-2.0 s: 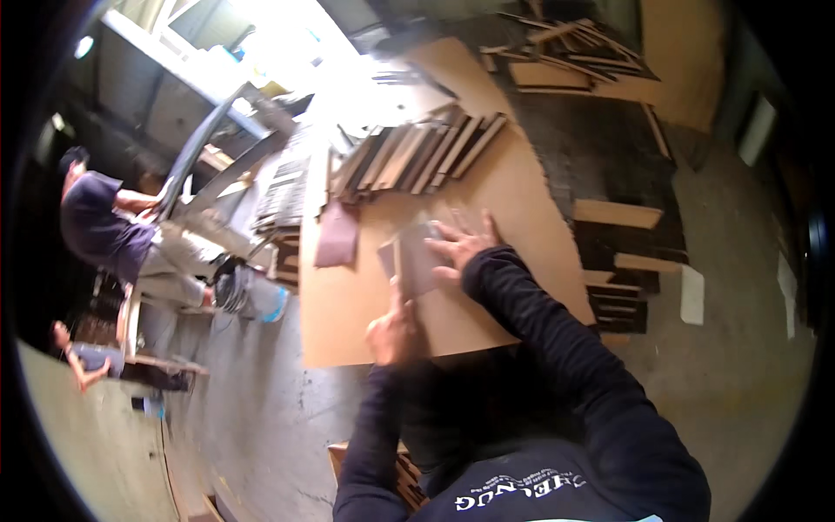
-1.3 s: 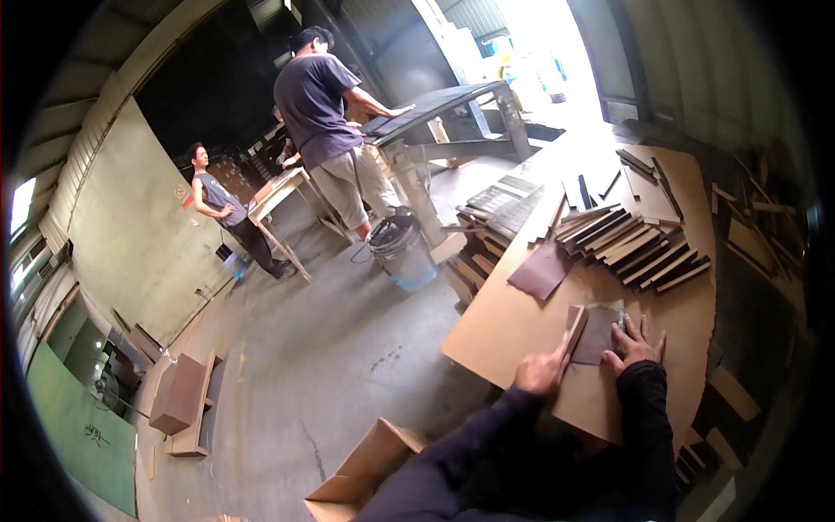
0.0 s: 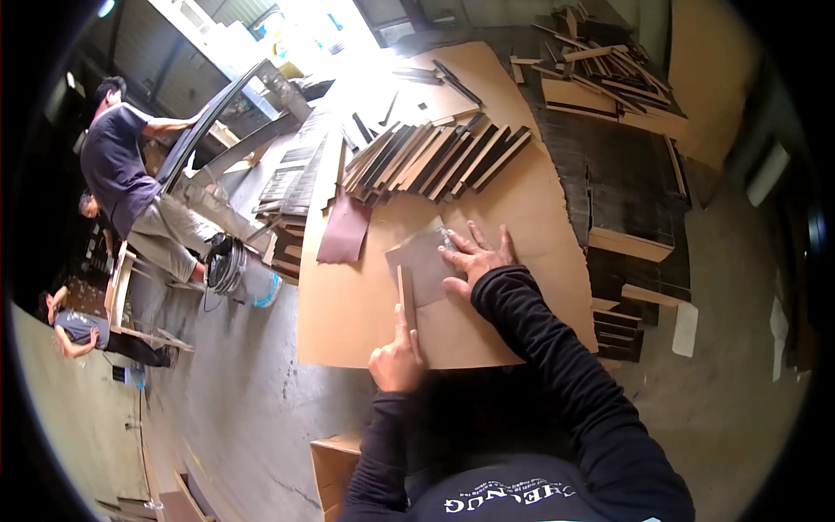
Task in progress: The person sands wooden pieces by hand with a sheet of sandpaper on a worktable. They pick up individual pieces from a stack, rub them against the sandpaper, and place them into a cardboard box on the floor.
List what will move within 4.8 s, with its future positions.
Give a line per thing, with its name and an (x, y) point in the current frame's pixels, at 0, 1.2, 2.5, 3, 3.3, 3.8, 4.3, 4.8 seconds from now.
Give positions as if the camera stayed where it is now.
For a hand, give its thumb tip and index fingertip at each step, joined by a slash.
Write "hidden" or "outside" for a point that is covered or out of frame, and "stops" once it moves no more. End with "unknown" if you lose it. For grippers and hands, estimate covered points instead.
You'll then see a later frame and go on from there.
thin wooden strip: (406, 300) (413, 262) (361, 310) (402, 275) (408, 256) (418, 279) (427, 276) (425, 246)
left hand: (413, 318)/(398, 292) (420, 288)/(403, 267) (356, 331)/(371, 326) (402, 309)/(391, 288) (405, 295)/(396, 266) (415, 312)/(407, 285) (427, 306)/(417, 281) (430, 284)/(412, 258)

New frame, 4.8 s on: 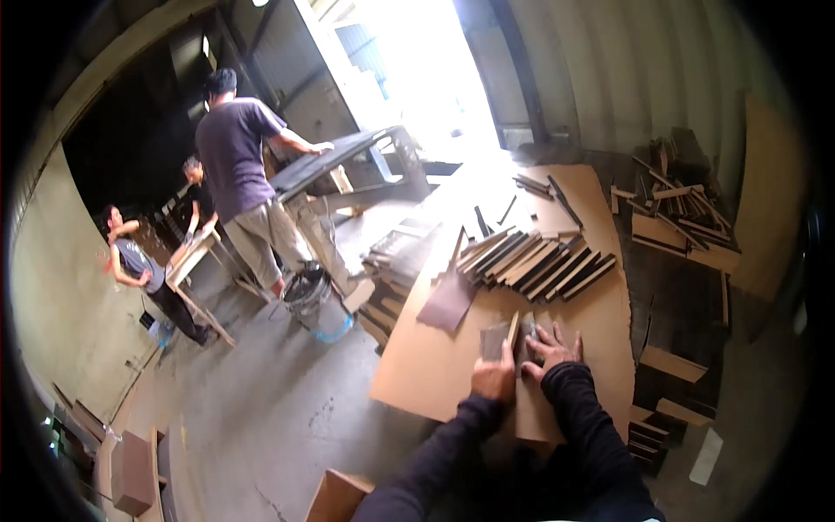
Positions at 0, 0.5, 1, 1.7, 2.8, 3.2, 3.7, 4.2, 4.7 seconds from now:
thin wooden strip: (511, 335) (507, 312) (507, 318) (499, 322) outside hidden hidden hidden hidden
open cardboard box: (339, 500) (339, 500) (339, 500) (339, 500) (339, 500) (316, 508) (359, 498) (460, 505) (460, 505)
left hand: (506, 367)/(499, 342) (508, 346)/(499, 324) (508, 354)/(498, 328) (497, 353)/(490, 331) outside (425, 513)/(422, 517) (431, 504)/(426, 502) (543, 309)/(544, 300) (521, 310)/(516, 308)
right hand: (524, 365)/(528, 338) (524, 366)/(529, 338) (523, 366)/(528, 338) (524, 368)/(528, 340) (565, 331)/(561, 309) (570, 328)/(565, 308) (551, 358)/(552, 329) (522, 366)/(528, 336) (523, 368)/(528, 338)

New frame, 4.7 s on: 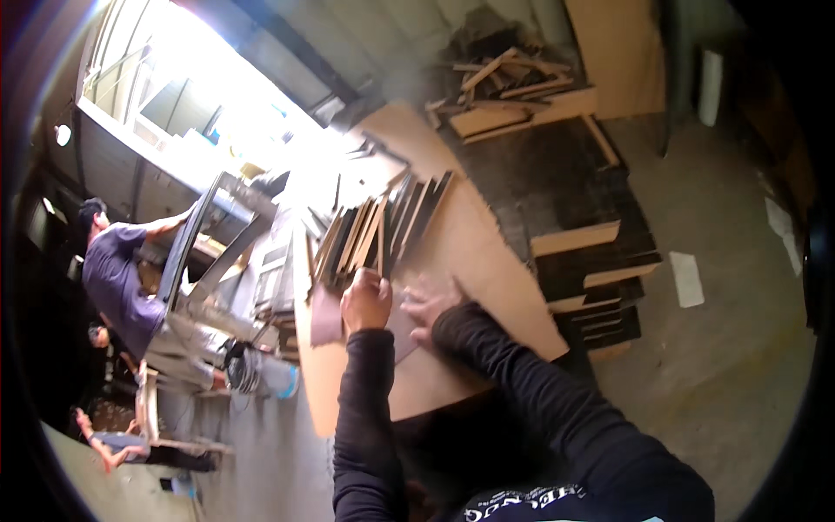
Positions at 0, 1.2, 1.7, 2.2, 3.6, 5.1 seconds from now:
thin wooden strip: (381, 251) (381, 339) (374, 343) (365, 312) (392, 372) (374, 319)
left hand: (381, 283)/(376, 284) (394, 373)/(378, 349) (387, 367)/(372, 342) (381, 348)/(369, 318) (394, 398)/(380, 392) (385, 334)/(370, 322)

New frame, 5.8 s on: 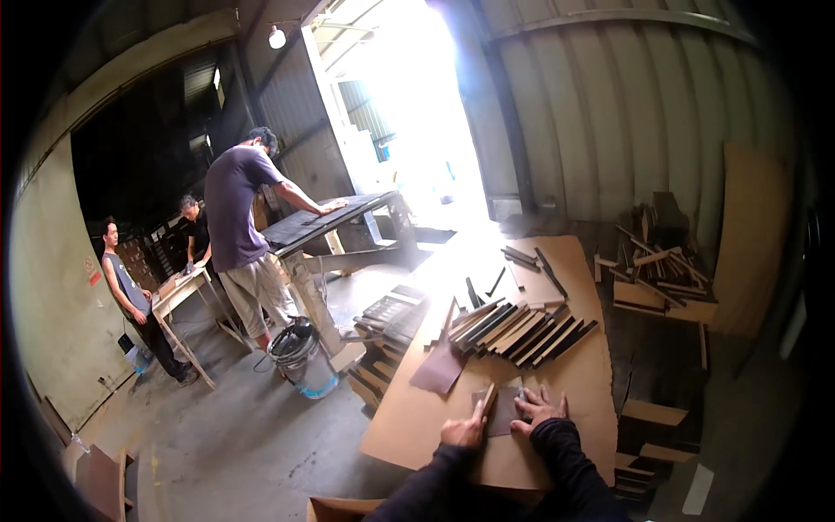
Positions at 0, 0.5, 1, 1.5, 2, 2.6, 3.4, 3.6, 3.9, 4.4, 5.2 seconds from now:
thin wooden strip: (487, 405) (476, 422) hidden hidden hidden hidden hidden hidden hidden hidden hidden
thin wooden strip: hidden hidden hidden hidden hidden (529, 339) (477, 405) (474, 403) (465, 416) (474, 413) hidden
left hand: (485, 418)/(480, 401) (472, 439)/(467, 420) outside/(328, 519) (507, 371)/(503, 352) (524, 352)/(511, 333) (516, 353)/(512, 352) (463, 424)/(457, 419) (465, 424)/(461, 417) (458, 437)/(454, 420) (472, 433)/(473, 409) (511, 425)/(516, 399)

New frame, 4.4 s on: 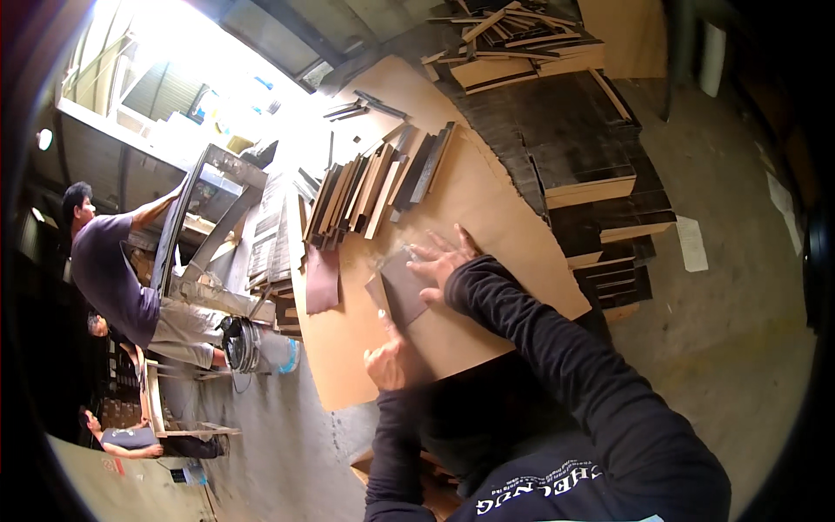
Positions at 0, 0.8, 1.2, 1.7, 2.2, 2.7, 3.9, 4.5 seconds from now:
thin wooden strip: (384, 301) hidden hidden (403, 302) (381, 299) (376, 284) (383, 360) hidden
left hand: (398, 323)/(380, 299) (429, 291)/(413, 260) (412, 306)/(395, 278) (413, 340)/(394, 319) (392, 322)/(379, 324) (388, 302)/(370, 288) (400, 372)/(381, 357) (406, 473)/(386, 470)

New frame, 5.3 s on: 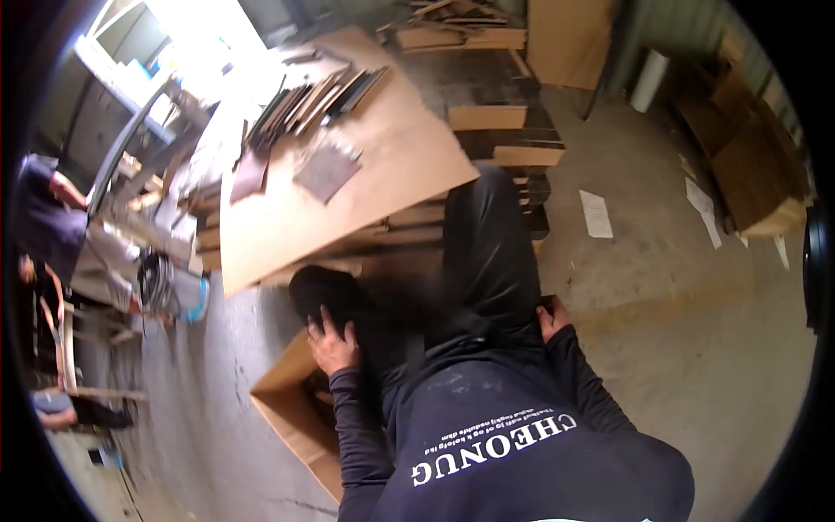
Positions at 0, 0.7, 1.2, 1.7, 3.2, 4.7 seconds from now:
left hand: (348, 325)/(320, 307) (368, 372)/(341, 361) (362, 374)/(346, 366) (245, 309)/(255, 302) (270, 278)/(281, 263) (387, 394)/(374, 387)
right hand: (540, 308)/(541, 300) (526, 299)/(528, 294) (499, 279)/(502, 270) (437, 182)/(432, 192) (498, 160)/(493, 167) (531, 130)/(529, 126)

